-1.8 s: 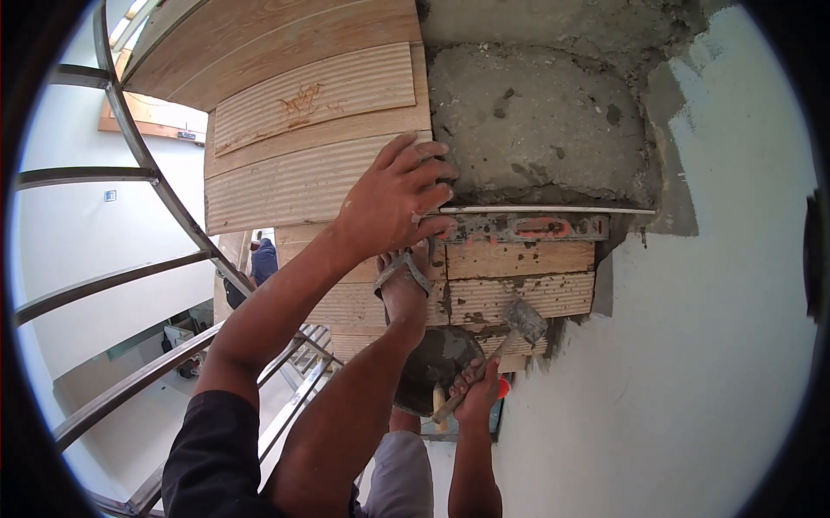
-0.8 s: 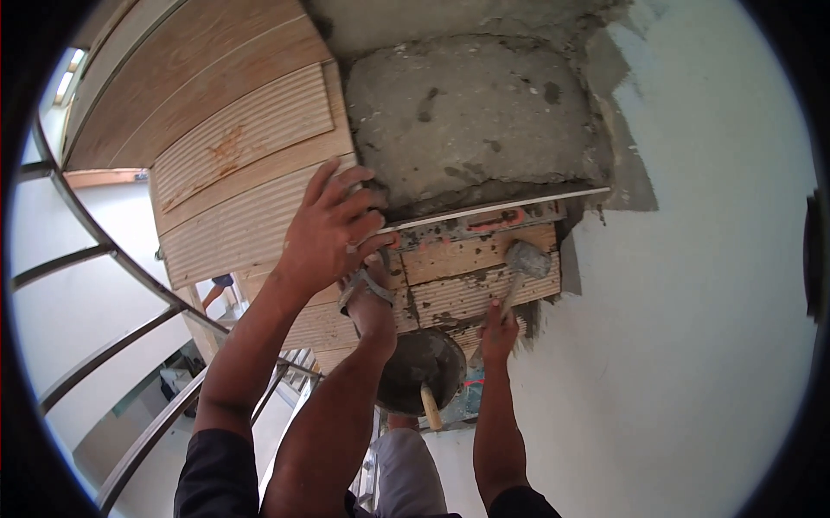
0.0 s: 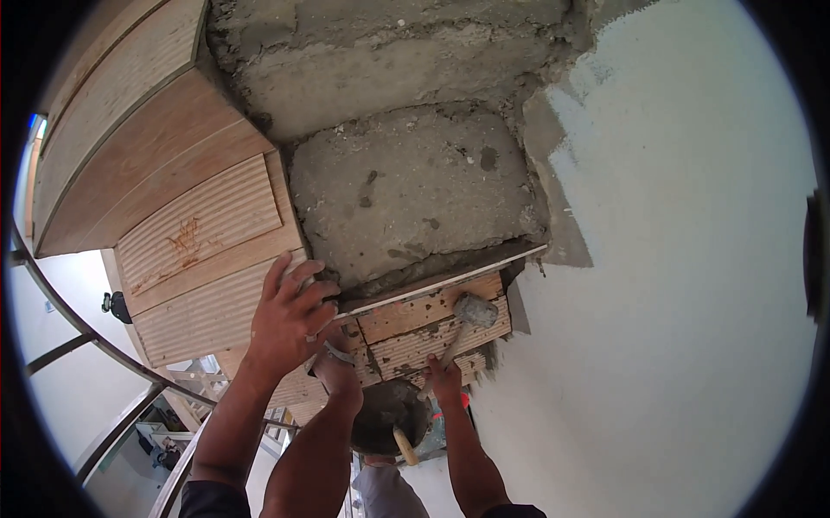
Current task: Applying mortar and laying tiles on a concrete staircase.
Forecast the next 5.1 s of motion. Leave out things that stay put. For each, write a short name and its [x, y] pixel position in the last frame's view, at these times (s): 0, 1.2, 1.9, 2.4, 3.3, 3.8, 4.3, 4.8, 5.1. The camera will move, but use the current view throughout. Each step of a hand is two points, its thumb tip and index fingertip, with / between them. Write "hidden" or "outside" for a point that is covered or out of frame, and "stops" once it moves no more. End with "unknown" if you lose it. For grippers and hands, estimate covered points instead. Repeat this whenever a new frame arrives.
mortar-stained rubber mallet with wooden handle: [459, 334] [463, 332] [447, 353] [447, 353] [452, 358] [401, 351] [390, 357] [407, 384] [387, 376]
left hand: [335, 325]/[323, 317] [248, 364]/[256, 354] [344, 319]/[332, 312] [324, 319]/[322, 313] [336, 310]/[327, 298] stops
right hand: [430, 355]/[431, 359] [432, 351]/[434, 360] [467, 276]/[477, 255] [456, 278]/[469, 253] [430, 347]/[428, 350] [382, 330]/[378, 333] [365, 342]/[362, 344] [378, 347]/[369, 354] [357, 346]/[346, 350]

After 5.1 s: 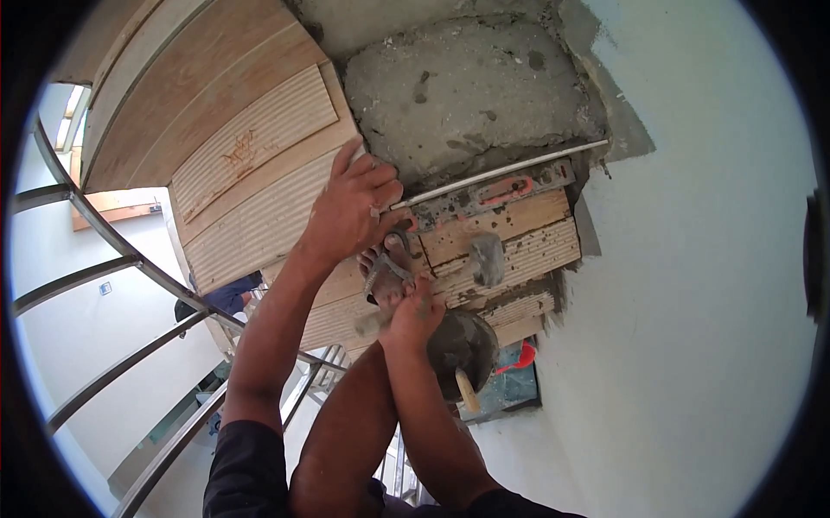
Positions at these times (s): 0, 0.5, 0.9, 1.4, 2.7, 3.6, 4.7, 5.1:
mortar-stained rubber mallet with wooden handle: [449, 282] [434, 257] [435, 274] [440, 261] [530, 279] [529, 253] [534, 260] [481, 257]
right hand: [418, 263]/[408, 270] [402, 263]/[396, 270] [406, 278]/[400, 280] [411, 276]/[412, 277] [504, 290]/[505, 295] [512, 279]/[512, 293] [526, 262]/[517, 266] [470, 253]/[452, 263]

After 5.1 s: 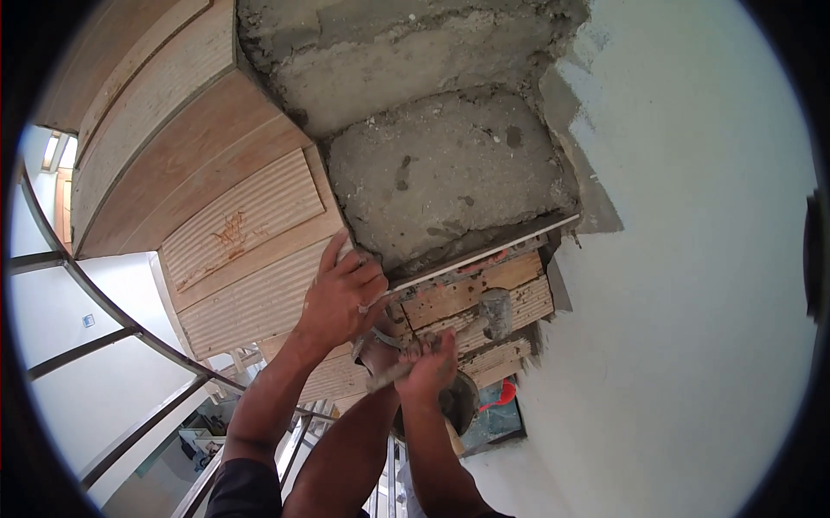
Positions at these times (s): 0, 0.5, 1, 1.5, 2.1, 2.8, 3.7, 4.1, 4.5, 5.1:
mortar-stained rubber mallet with wooden handle: [459, 334] [470, 338] [447, 322] [426, 323] [429, 322] [442, 325] [471, 358] [401, 330] stops
right hand: [449, 321]/[432, 330] [469, 328]/[452, 339] [439, 327]/[429, 337] [426, 326]/[406, 333] [416, 323]/[401, 335] [429, 331]/[421, 344] [450, 347]/[444, 352] [391, 340]/[386, 341] [376, 340]/[374, 341] [376, 335]/[376, 335]

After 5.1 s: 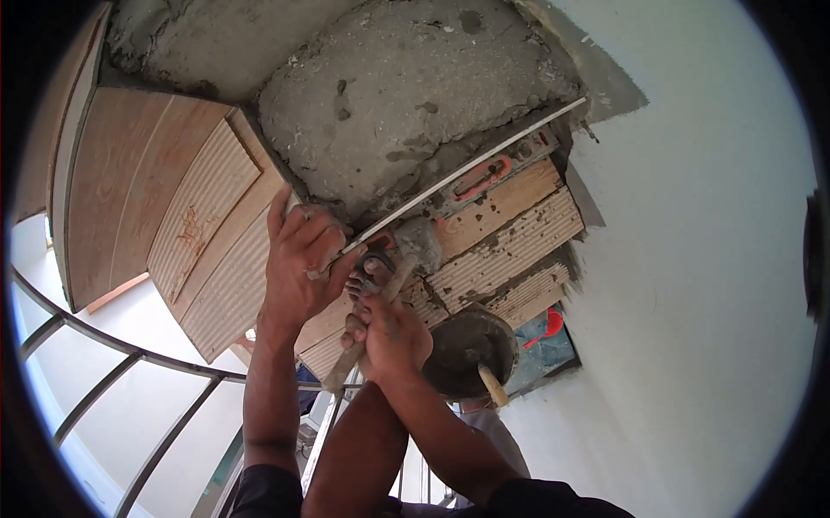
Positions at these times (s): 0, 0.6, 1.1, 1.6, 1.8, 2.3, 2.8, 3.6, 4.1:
mortar-stained rubber mallet with wooden handle: [396, 280] [495, 283] [500, 278] [500, 275] [499, 275] [499, 272] [496, 269] [499, 274] [495, 277]
left hand: [356, 251]/[340, 245] [359, 256]/[348, 241] [361, 255]/[345, 244] [358, 258]/[342, 245] [358, 255]/[341, 245] [351, 259]/[340, 258] [350, 252]/[332, 251] [350, 271]/[338, 269] [343, 258]/[326, 253]
right hand: [371, 295]/[371, 294] [468, 290]/[468, 291] [471, 286]/[491, 291] [481, 280]/[499, 290] [479, 280]/[498, 291] [479, 279]/[499, 290] [474, 283]/[495, 289] [478, 286]/[495, 281] [475, 288]/[492, 292]

